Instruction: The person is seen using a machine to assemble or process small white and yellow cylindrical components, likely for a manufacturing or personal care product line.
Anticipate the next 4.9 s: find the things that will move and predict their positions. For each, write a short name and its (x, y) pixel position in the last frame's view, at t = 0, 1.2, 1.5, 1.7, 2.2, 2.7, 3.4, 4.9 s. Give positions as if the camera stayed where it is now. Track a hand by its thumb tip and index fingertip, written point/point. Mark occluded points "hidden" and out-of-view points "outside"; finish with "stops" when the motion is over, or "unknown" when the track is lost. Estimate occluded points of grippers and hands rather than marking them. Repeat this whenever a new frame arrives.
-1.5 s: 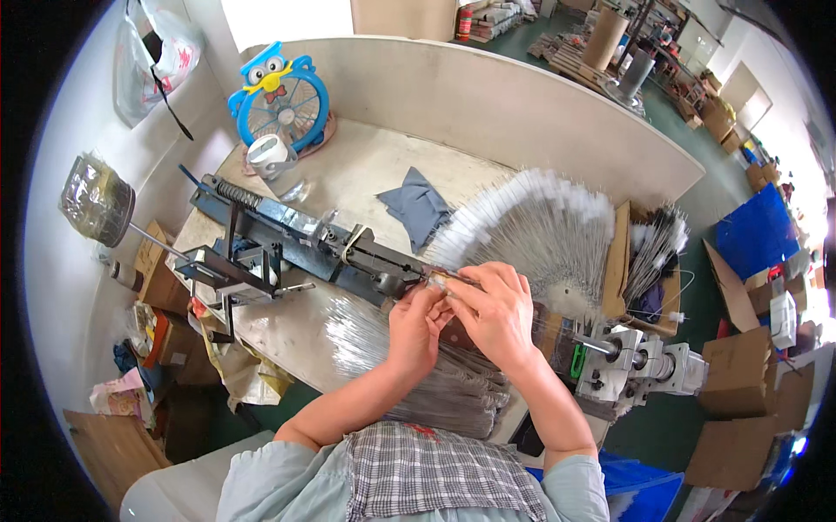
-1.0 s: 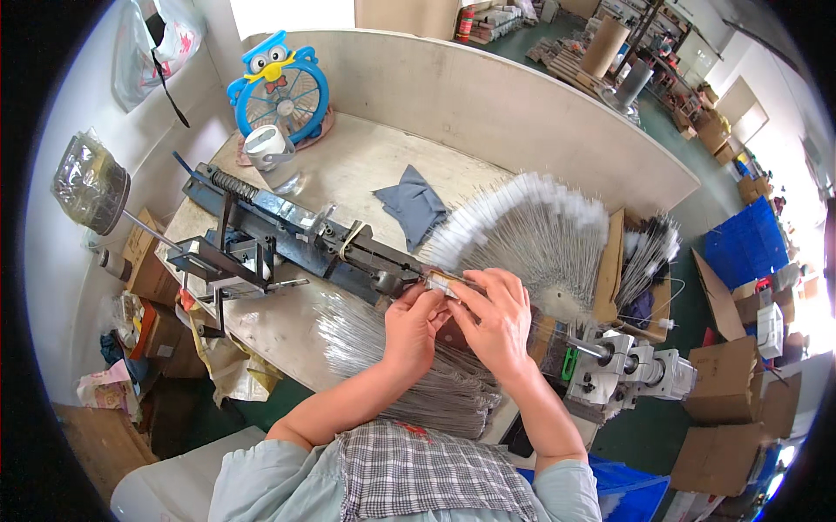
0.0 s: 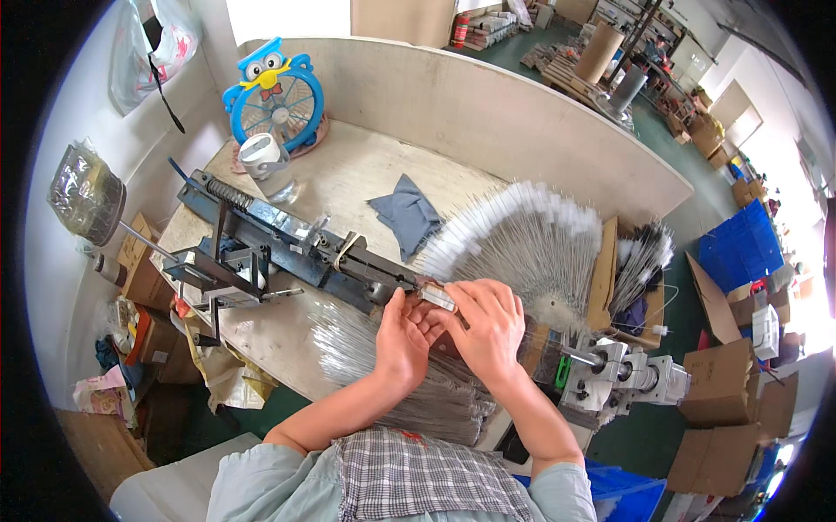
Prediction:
white clamp lever handle: hidden (411, 335) (411, 335) (411, 335) (357, 306) (401, 326) stops
small yellow brass tool: (436, 288) (424, 313) (424, 313) (424, 313) (424, 313) (424, 313) (424, 313) (427, 330)
black dispenser crank lever: (210, 341) (191, 312) (201, 340) stops
wire brush with white bristles: (438, 299) (457, 308) (457, 308) (457, 308) (457, 308) (446, 318) hidden hidden
wire brush with white bristles: hidden hidden hidden hidden (454, 375) (533, 270) (499, 321) (468, 311)
left hand: (395, 292)/(426, 295) (182, 315)/(198, 319) (218, 323)/(231, 320) (320, 323)/(330, 314) (336, 288)/(379, 317) (496, 333)/(499, 328) (411, 350)/(415, 343) (272, 296)/(286, 300)
right hand: (445, 313)/(456, 287) (451, 376)/(454, 375) (475, 383)/(476, 377) (485, 385)/(482, 376) (533, 391)/(531, 377) (565, 323)/(564, 312) (422, 295)/(428, 292) (428, 335)/(437, 328)

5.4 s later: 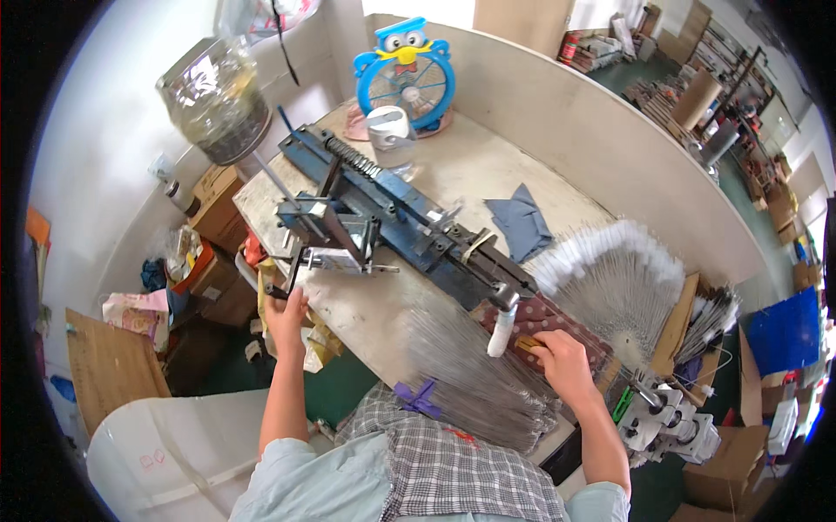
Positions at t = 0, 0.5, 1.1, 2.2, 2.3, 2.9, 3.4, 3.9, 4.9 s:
small yellow brass tool: (528, 345) (541, 348) (577, 327) (544, 316) (550, 312) (542, 310) stops
black dispenser crank lever: (278, 292) (307, 297) stops
wire brush with white bristles: (571, 331) (571, 331) (571, 331) (541, 305) stops
left hand: (300, 288)/(287, 282) (392, 267)/(402, 280) (507, 331)/(512, 336) (527, 298)/(544, 316) (515, 294)/(540, 310) (533, 311)/(535, 311) stops
right hand: (535, 351)/(538, 339) (549, 354)/(551, 342) (589, 337)/(593, 323) (553, 314)/(554, 309) (551, 319)/(559, 306) (554, 329)/(560, 315) (552, 326)/(558, 309) stops

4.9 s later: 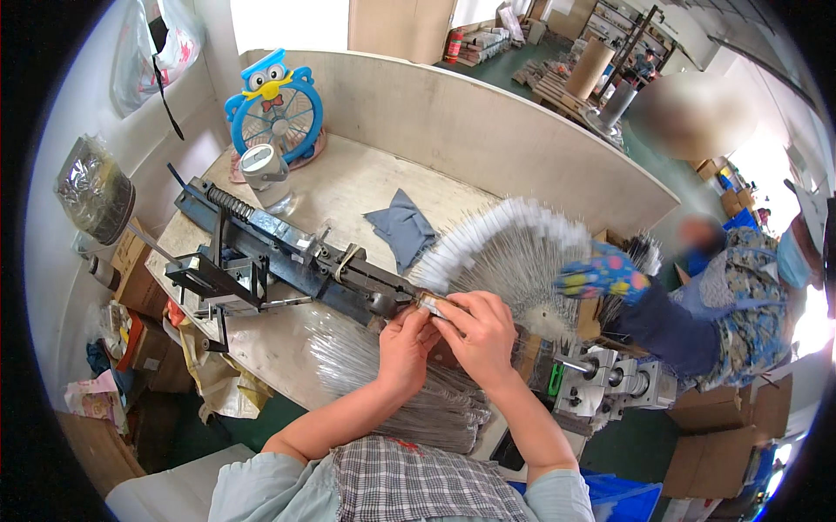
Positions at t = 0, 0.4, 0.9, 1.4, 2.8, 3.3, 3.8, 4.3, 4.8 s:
small yellow brass tool: (435, 301) (443, 315) (427, 318) (419, 324) stops
black dispenser crank lever: (218, 347) (218, 347) (218, 347) (180, 323) (202, 348) stops
wire brush with white bristles: (434, 307) (432, 306) (423, 306) (423, 306) (469, 318) hidden hidden hidden hidden
left hand: (423, 311)/(430, 306) (387, 299)/(418, 308) (405, 322)/(415, 317) (176, 322)/(181, 320) (472, 349)/(475, 347) (495, 326)/(495, 324) (519, 252)/(527, 243) (478, 341)/(491, 329) (435, 363)/(443, 372)
right hand: (442, 322)/(444, 305) (462, 333)/(467, 321) (457, 338)/(462, 323) (446, 394)/(446, 383) (617, 412)/(615, 402) outside (642, 457)/(639, 451) (573, 351)/(571, 339) (482, 337)/(484, 329)

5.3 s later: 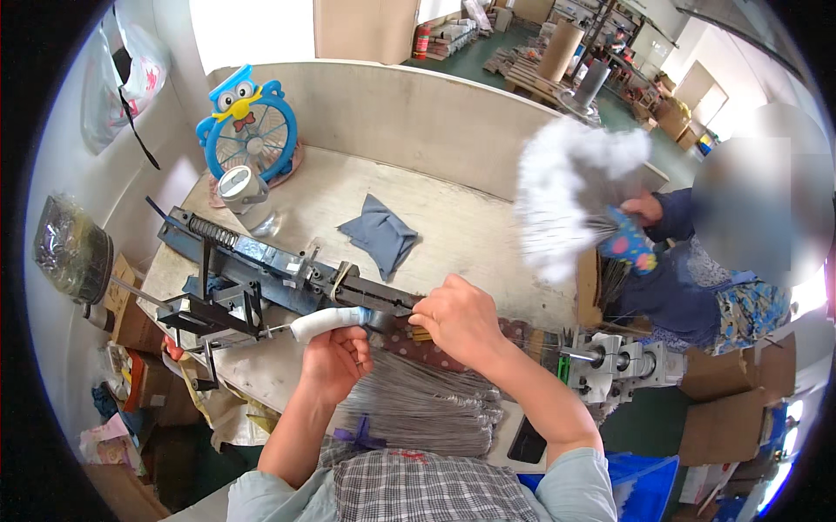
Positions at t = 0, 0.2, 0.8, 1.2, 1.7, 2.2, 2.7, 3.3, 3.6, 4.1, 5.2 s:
white clamp lever handle: (329, 321) (345, 330) (391, 350) (391, 350) (419, 357) (400, 342) (406, 351) (406, 351) (406, 351) hidden hidden
small yellow brass tool: (421, 334) (421, 334) (421, 334) (421, 334) (421, 334) (421, 334) (435, 350) (484, 327) (495, 340) (445, 311) hidden
wire brush with white bristles: (408, 313) (417, 317) (447, 327) (432, 316) (415, 316) (467, 325) (467, 325) (467, 325) (467, 325) (437, 315) hidden
left hand: (326, 316)/(358, 334) (396, 347)/(418, 360) (459, 326)/(470, 330) (417, 339)/(440, 353) (421, 348)/(395, 357) (420, 354)/(412, 350) (264, 333)/(276, 338) (377, 356)/(384, 358) (469, 336)/(474, 336) (428, 322)/(438, 327) (397, 317)/(409, 316)
right hand: (416, 321)/(421, 315) (415, 333)/(425, 329) (493, 345)/(494, 335) (451, 324)/(446, 317) (429, 317)/(428, 313) (440, 343)/(431, 324) (441, 354)/(445, 345) (498, 333)/(497, 319) (506, 344)/(505, 332) (451, 316)/(451, 311) (430, 332)/(428, 318)

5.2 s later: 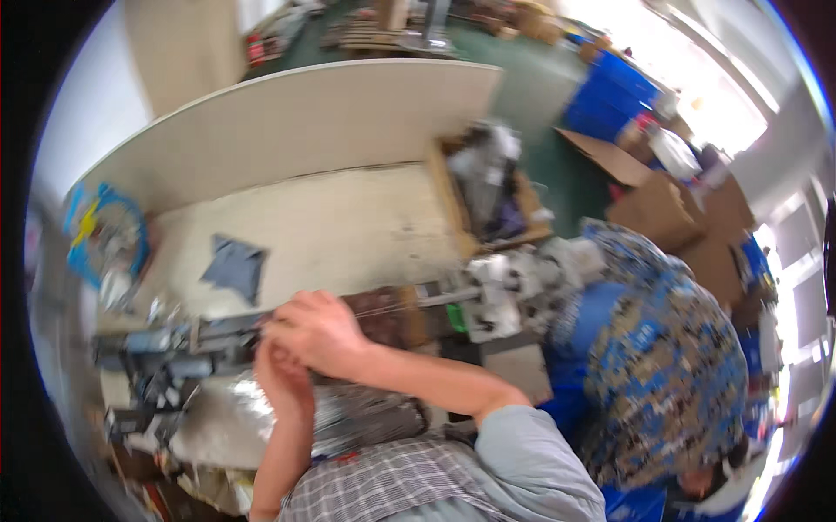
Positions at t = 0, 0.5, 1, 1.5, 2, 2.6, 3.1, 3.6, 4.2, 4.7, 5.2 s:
white clamp lever handle: (288, 365) (288, 365) (288, 365) (288, 365) (288, 365) (288, 365) (288, 365) (288, 365) (288, 365) (281, 364) (213, 367)
small yellow brass tool: hidden (289, 327) (280, 323) (290, 321) (288, 322) (289, 319) (304, 326) (304, 336) stops
left hand: (265, 340)/(275, 333) (289, 334)/(294, 332) (285, 334)/(290, 328) (289, 333)/(290, 332) (289, 333)/(291, 333) (281, 334)/(290, 328) (257, 339)/(287, 324) (282, 356)/(292, 340) (159, 384)/(166, 375) (265, 366)/(269, 345) (221, 377)/(246, 374)
right hand: (288, 342)/(278, 331) (309, 336)/(298, 319) (303, 337)/(289, 319) (310, 336)/(303, 319) (310, 335)/(302, 317) (303, 333)/(293, 310) (332, 330)/(327, 318) (344, 341)/(337, 327) (378, 374)/(385, 372) (369, 369)/(370, 366) (409, 377)/(405, 370)

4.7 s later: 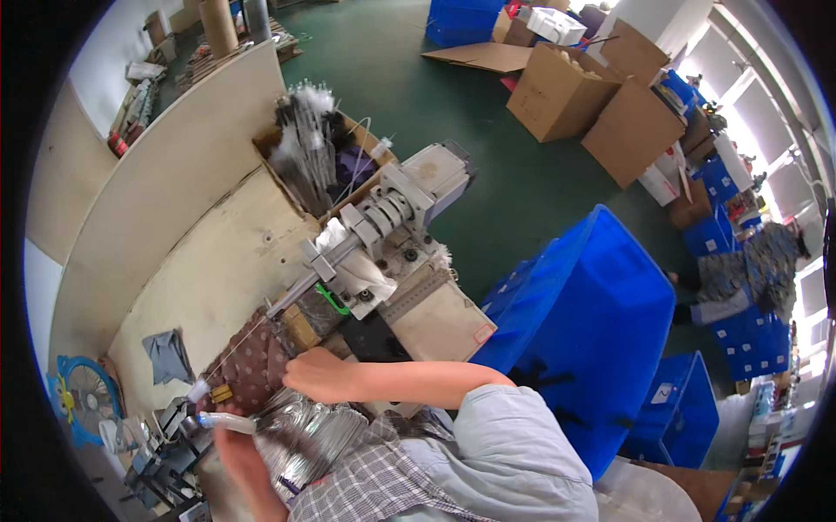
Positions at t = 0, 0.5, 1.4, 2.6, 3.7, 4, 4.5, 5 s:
white clamp lever handle: (227, 422) (180, 453) (211, 436) (224, 424) (219, 429) (219, 429) hidden hidden
small yellow brass tool: (221, 393) (221, 393) (221, 393) (221, 393) (208, 380) (226, 359) (205, 373) (202, 391)
thin folded metal wire: hidden hidden (202, 323) (218, 381) stops
small white bristle tuft: hidden hidden hidden hidden (223, 444) (232, 364) (206, 387) (209, 388)
left hand: (221, 429)/(219, 409) (196, 456)/(206, 445) (286, 328)/(276, 302) (229, 406)/(233, 400) (227, 453)/(233, 451) (233, 373)/(243, 365) (212, 394)/(220, 389) (205, 395)/(223, 382)
right hand: (303, 386)/(303, 383) (330, 379)/(324, 373) (273, 310)/(274, 306) (238, 391)/(227, 388) (226, 363)/(213, 361) (242, 347)/(235, 339) (227, 358)/(220, 352) (207, 376)/(213, 376)

